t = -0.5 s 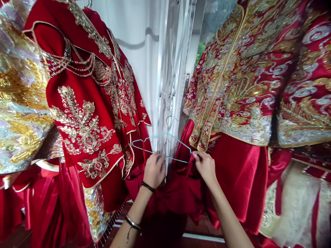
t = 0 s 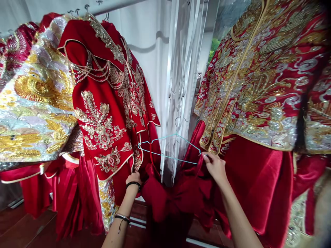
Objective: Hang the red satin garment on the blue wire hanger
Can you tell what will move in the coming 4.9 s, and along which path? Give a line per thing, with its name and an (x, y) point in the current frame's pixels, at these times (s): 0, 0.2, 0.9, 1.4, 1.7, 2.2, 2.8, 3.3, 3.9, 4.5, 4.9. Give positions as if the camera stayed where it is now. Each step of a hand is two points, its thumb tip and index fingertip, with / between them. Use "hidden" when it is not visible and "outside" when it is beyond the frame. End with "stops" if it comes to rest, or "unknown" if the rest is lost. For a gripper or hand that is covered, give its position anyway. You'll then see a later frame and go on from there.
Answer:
dark red satin dress: (173, 207) (173, 205) (170, 211) (166, 215) (165, 212) (172, 209) (173, 205) (168, 211) (166, 205) (167, 209) (167, 205)
left hand: (142, 182)/(139, 175) (136, 182)/(137, 178) (139, 164)/(133, 160) (120, 165)/(116, 160) (119, 153)/(115, 147) (144, 149)/(146, 146) (145, 168)/(144, 167) (131, 165)/(126, 174) (153, 130)/(136, 141) (171, 141)/(151, 141) (152, 164)/(155, 155)
right hand: (204, 155)/(201, 154) (204, 155)/(201, 154) (197, 151)/(198, 154) (197, 148)/(196, 154) (194, 150)/(197, 157) (195, 151)/(196, 158) (197, 149)/(199, 156) (197, 149)/(198, 155) (193, 150)/(195, 158) (191, 152)/(192, 160) (199, 149)/(201, 157)

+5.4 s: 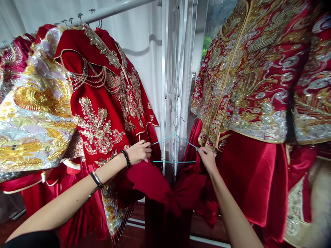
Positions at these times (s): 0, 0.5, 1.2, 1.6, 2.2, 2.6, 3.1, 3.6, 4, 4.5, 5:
dark red satin dress: (169, 203) (169, 202) (172, 199) (172, 198) (173, 200) (170, 200) (172, 206) (175, 225) (178, 242) (177, 240) (175, 220)
light blue wire hanger: (173, 149) (173, 149) (175, 145) (175, 145) (175, 146) (174, 146) (174, 149) (175, 155) (175, 157) (173, 156) (172, 156)
left hand: (148, 157)/(149, 161) (152, 154)/(151, 148) (157, 142)/(154, 141) (155, 141)/(156, 139) (159, 143)/(158, 142) (152, 145)/(151, 146) (151, 146)/(148, 152) (147, 150)/(147, 155) (144, 151)/(145, 156) (141, 151)/(141, 156) (142, 151)/(142, 156)
right hand: (198, 147)/(201, 156) (198, 148)/(199, 156) (211, 161)/(217, 162) (220, 158)/(220, 157) unknown

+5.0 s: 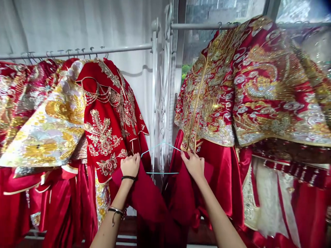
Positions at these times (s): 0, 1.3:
dark red satin dress: (164, 210) (164, 194)
left hand: (138, 154)/(137, 159) (145, 158)/(140, 155)

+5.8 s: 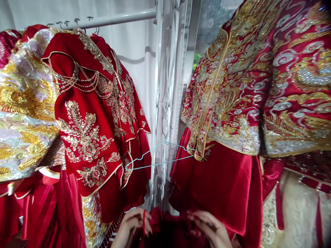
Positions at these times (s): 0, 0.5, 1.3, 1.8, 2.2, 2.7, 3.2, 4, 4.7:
dark red satin dress: (171, 231) (181, 227) (180, 230) (167, 240) outside (151, 239) (153, 225) (166, 220) (173, 228)
left hand: (144, 223)/(150, 221) (175, 196)/(175, 191) (175, 187)/(173, 177) (166, 191)/(168, 190) (158, 195)/(164, 197) (129, 184)/(126, 178) (133, 167)/(131, 163) (149, 152)/(147, 153) (175, 160)/(189, 148)
right hand: (196, 217)/(195, 213) (189, 192)/(187, 177) (180, 192)/(177, 191) (164, 190)/(164, 186) (154, 200)/(151, 193) (173, 177)/(174, 171) (180, 175)/(182, 168) (187, 180)/(186, 176) (192, 183)/(192, 177)

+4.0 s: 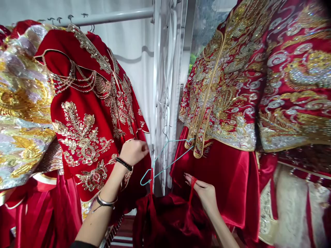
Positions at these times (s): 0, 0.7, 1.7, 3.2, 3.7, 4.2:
dark red satin dress: (171, 220) (177, 228) (181, 229) (163, 224) (163, 225) (151, 234)
left hand: (149, 152)/(148, 154) (175, 159)/(188, 147) (182, 180)/(178, 161) (145, 196)/(140, 200) (138, 207)/(128, 213) (129, 173)/(112, 189)
right hand: (188, 179)/(187, 175) (194, 182)/(193, 176) (220, 189)/(219, 183) (182, 156)/(186, 161) (181, 153)/(183, 158) (179, 150)/(185, 161)

